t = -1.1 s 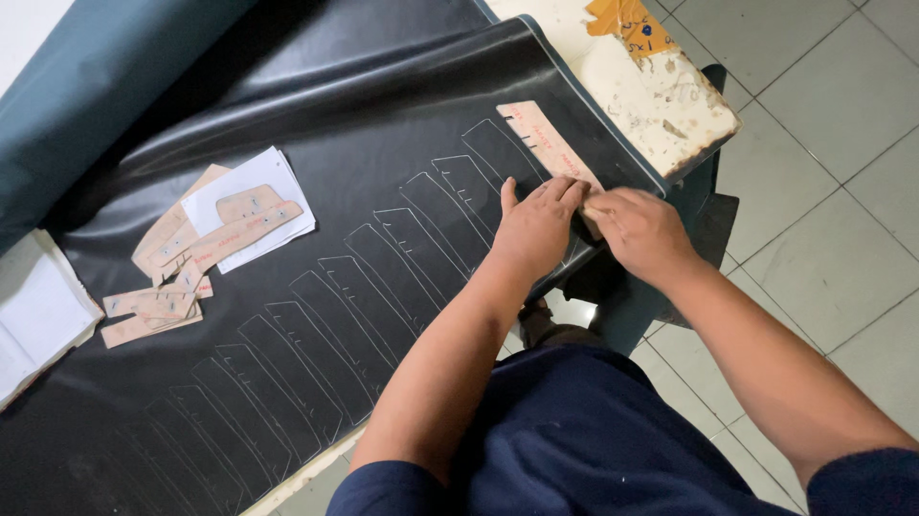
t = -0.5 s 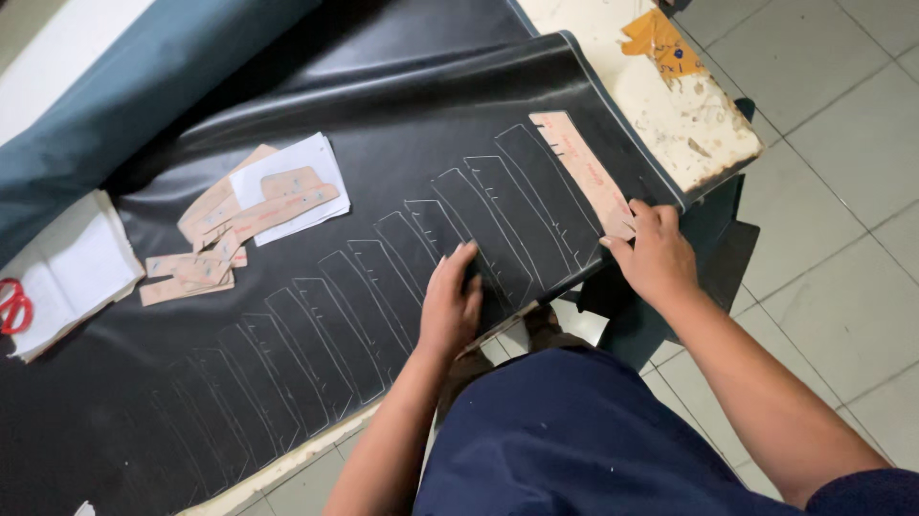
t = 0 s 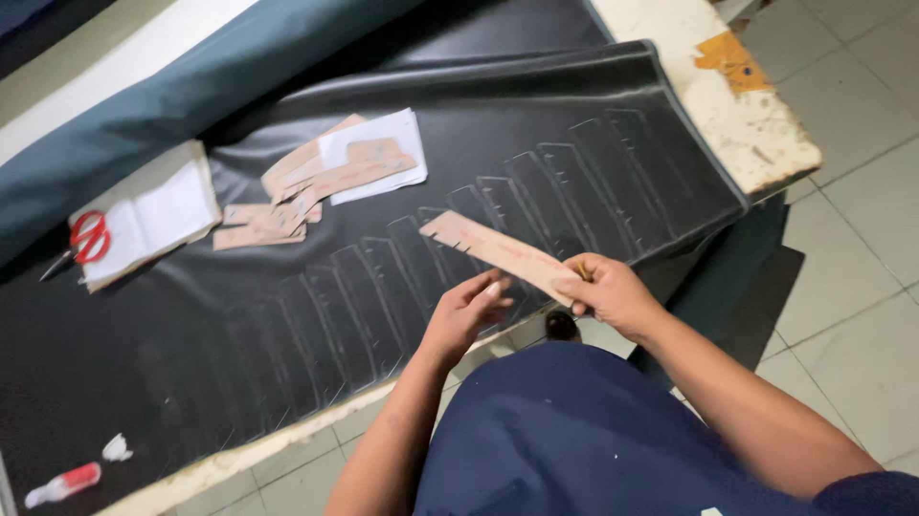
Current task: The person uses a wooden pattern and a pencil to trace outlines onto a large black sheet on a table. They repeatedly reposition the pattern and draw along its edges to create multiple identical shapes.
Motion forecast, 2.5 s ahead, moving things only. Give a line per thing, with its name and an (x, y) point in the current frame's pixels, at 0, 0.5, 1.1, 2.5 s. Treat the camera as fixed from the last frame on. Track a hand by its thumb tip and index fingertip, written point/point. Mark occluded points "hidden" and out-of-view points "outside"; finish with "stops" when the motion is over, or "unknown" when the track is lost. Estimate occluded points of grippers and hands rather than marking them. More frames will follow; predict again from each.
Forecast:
long tan notched pattern: (503, 254) (391, 322) (360, 340) (366, 333)
thin gold marking pencil: (583, 271) (526, 321) (723, 250) (700, 207)
left hand: (493, 288)/(502, 277) (406, 336)/(416, 319) (363, 333)/(381, 321) (372, 323)/(386, 319)
right hand: (559, 284)/(557, 280) (519, 324)/(504, 326) (705, 243)/(696, 242) (669, 208)/(677, 207)

